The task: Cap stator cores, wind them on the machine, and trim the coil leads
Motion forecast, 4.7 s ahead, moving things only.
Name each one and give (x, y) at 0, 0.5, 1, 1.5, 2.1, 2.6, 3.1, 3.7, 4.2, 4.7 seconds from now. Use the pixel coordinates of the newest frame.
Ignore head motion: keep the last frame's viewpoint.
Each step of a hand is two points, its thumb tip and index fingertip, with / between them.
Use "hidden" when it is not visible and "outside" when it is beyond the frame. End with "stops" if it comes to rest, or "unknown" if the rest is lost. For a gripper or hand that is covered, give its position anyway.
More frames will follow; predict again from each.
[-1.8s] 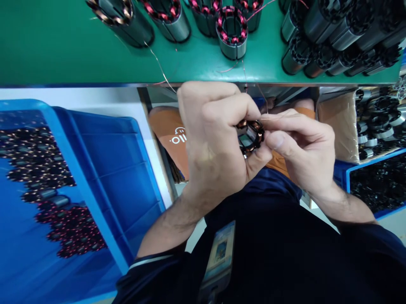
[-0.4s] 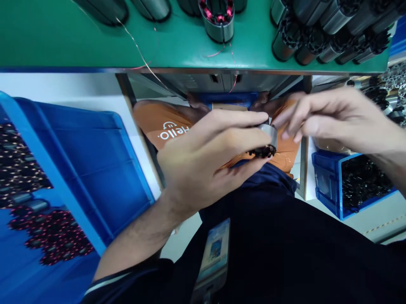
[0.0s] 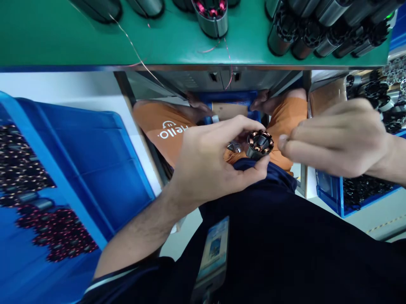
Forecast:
copper-wound stator: (258, 144) (261, 146) (263, 143) (263, 149) (192, 146) (154, 159) (124, 147) (201, 146) (207, 146) (197, 116)
blue-handled wire cutters: hidden hidden hidden hidden hidden outside outside (238, 140) (239, 141) (238, 129)
left hand: (260, 153)/(268, 135) (261, 153)/(270, 139) (256, 151)/(277, 150) (245, 159)/(243, 174) (208, 150)/(194, 150) (163, 156)/(157, 164) (164, 134)/(127, 152) (237, 142)/(206, 150) (239, 141)/(214, 150) (191, 113)/(206, 125)

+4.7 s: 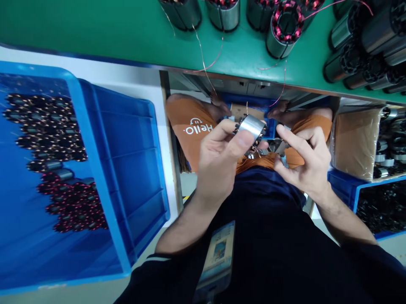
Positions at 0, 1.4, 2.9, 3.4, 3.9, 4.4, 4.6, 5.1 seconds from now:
copper-wound stator: (251, 132) outside hidden hidden hidden hidden hidden hidden
blue-handled wire cutters: (280, 148) (267, 148) (269, 162) (308, 159) (286, 160) (290, 147) (282, 153) (285, 151)
red-wound stator: (223, 12) hidden outside (271, 135) (249, 153) (253, 131) (259, 130) (267, 132)
left hand: (256, 133)/(249, 138) outside (257, 40)/(232, 12) (289, 144)/(274, 145) (277, 157)/(253, 157) (270, 149)/(258, 143) (275, 138)/(262, 140) (283, 136)/(268, 140)
right hand: (276, 156)/(272, 128) (269, 157)/(268, 142) (269, 172)/(262, 153) (290, 170)/(282, 138) (281, 171)/(260, 141) (281, 157)/(273, 129) (275, 156)/(271, 129) (274, 153)/(274, 126)

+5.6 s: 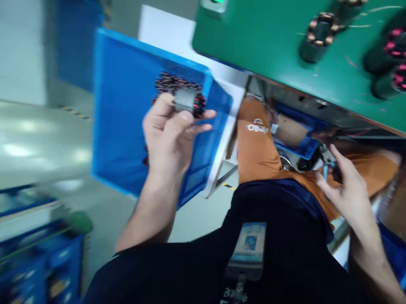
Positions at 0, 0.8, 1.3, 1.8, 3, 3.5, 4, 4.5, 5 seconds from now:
blue-handled wire cutters: (329, 165) (305, 169) (298, 174) (337, 184) (321, 172) (333, 173) (321, 162) (316, 163) (308, 167)
red-wound stator: (188, 101) (159, 127) hidden hidden hidden hidden hidden hidden hidden
copper-wound stator: (319, 36) (319, 36) (319, 36) (340, 145) (324, 153) (339, 155) (308, 138) (138, 120) (162, 127)
left hand: (191, 117)/(186, 108) (172, 129)/(158, 129) (307, 86)/(302, 31) (343, 151)/(343, 154) (336, 163)/(317, 160) (372, 167)/(332, 163) (326, 139)/(303, 141) (157, 125)/(142, 127) (178, 129)/(169, 129)
right hand: (313, 173)/(328, 144) (296, 174)/(299, 153) (298, 181)/(295, 158) (329, 193)/(330, 166) (317, 177)/(323, 151) (323, 172)/(328, 151) (310, 166)/(309, 146) (305, 167)/(307, 155) (298, 172)/(302, 161)

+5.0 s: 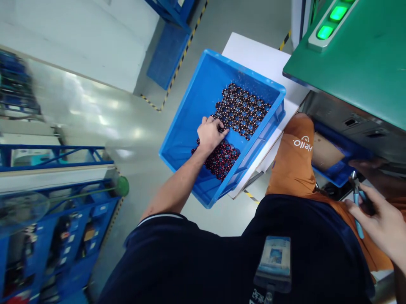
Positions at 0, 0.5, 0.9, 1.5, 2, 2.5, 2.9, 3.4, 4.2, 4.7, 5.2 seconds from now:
blue-handled wire cutters: (358, 198) (344, 200) (374, 223) outside outside outside outside (403, 200) (369, 201) (351, 203) (373, 225)
red-wound stator: outside outside outside outside outside outside outside outside (224, 136) hidden hidden
left hand: (230, 130)/(223, 129) (328, 129)/(332, 96) outside outside outside outside outside outside/(390, 176) (231, 137)/(227, 138) (270, 120)/(250, 95) outside
right hand: (346, 201)/(349, 189) (336, 200)/(337, 180) (364, 222)/(365, 202) outside (396, 227)/(396, 198) (391, 215)/outside outside (382, 203)/(388, 178) (352, 202)/(354, 188) (343, 210)/(344, 185) (360, 231)/(362, 205)

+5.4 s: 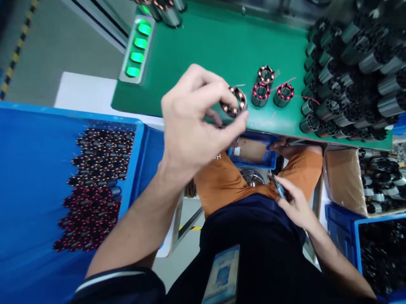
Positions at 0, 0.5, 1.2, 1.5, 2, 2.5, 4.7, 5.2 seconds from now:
blue-handled wire cutters: (280, 188) (267, 181) (268, 181) (271, 168) (264, 174) (267, 172) (274, 189) (270, 177)
copper-wound stator: (233, 103) (236, 169) (238, 172) (241, 158) (246, 156) (246, 159) hidden hidden
red-wound stator: (260, 94) (260, 94) (260, 94) (260, 94) (260, 94) (260, 94) (259, 94) (240, 168)
left hand: (247, 115)/(237, 110) (254, 174)/(241, 176) (255, 176)/(240, 177) (249, 167)/(243, 165) (255, 159)/(253, 164) (256, 160)/(250, 165) (271, 111)/(256, 99) (259, 176)/(247, 176)
right hand: (275, 196)/(267, 177) (266, 192)/(250, 166) (267, 191)/(249, 169) (267, 180)/(259, 156) (261, 176)/(256, 156) (260, 177)/(254, 157) (267, 195)/(264, 176) (268, 193)/(255, 167)

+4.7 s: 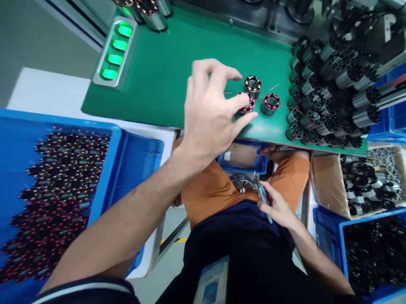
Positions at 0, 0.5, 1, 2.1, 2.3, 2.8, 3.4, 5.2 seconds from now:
blue-handled wire cutters: (263, 196) (257, 186) (256, 191) (258, 183) (258, 182) (266, 172) (251, 180) (257, 183)
red-wound stator: (246, 104) (226, 178) (224, 185) (237, 168) (238, 169) (159, 163) (81, 213) hidden
copper-wound stator: (252, 87) (252, 87) (252, 87) (252, 87) (252, 87) (252, 87) hidden (216, 177)
left hand: (258, 120)/(242, 108) (245, 186)/(232, 186) (240, 190)/(224, 190) (245, 168)/(245, 175) (249, 168)/(245, 177) (160, 161)/(173, 163) (107, 207)/(102, 210) (236, 190)/(225, 183)
right hand: (256, 203)/(253, 183) (255, 201)/(242, 176) (254, 206)/(236, 181) (254, 185)/(248, 165) (252, 183)/(247, 165) (258, 181)/(258, 159) (247, 190)/(243, 165) (253, 196)/(242, 171)

